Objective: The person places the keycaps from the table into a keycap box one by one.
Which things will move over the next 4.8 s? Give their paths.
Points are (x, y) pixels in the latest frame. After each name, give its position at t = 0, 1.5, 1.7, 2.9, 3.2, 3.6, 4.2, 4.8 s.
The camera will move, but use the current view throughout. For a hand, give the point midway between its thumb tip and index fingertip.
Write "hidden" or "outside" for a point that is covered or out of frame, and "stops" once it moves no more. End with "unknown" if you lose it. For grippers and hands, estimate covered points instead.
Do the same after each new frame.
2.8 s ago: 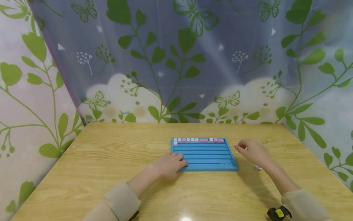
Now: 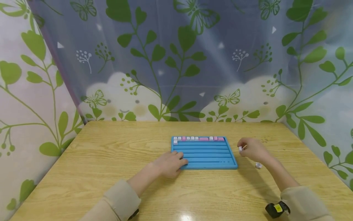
small white keycap: (240, 149) (214, 147) (212, 147) (197, 144) (192, 142) (185, 143) (180, 142) (180, 142)
right hand: (236, 149) (211, 145) (209, 145) (195, 144) (190, 142) (183, 141) (181, 141) (179, 140)

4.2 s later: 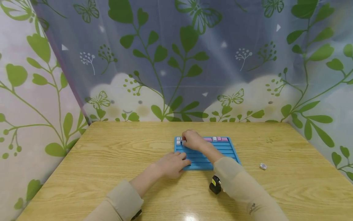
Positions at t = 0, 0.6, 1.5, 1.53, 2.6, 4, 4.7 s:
small white keycap: (263, 166) (263, 166) (263, 166) (263, 166) hidden hidden (251, 157)
right hand: (183, 141) (182, 141) (188, 137) (189, 137) (217, 142) (251, 161) (247, 155)

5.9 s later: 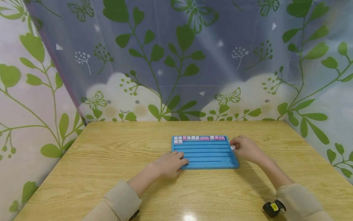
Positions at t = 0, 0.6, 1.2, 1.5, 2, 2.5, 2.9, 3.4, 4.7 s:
small white keycap: (233, 147) (227, 147) (219, 145) (215, 145) (209, 143) (204, 143) (197, 142) (192, 141) hidden
right hand: (229, 146) (223, 145) (214, 145) (211, 144) (205, 142) (201, 141) (195, 142) (190, 141) unknown

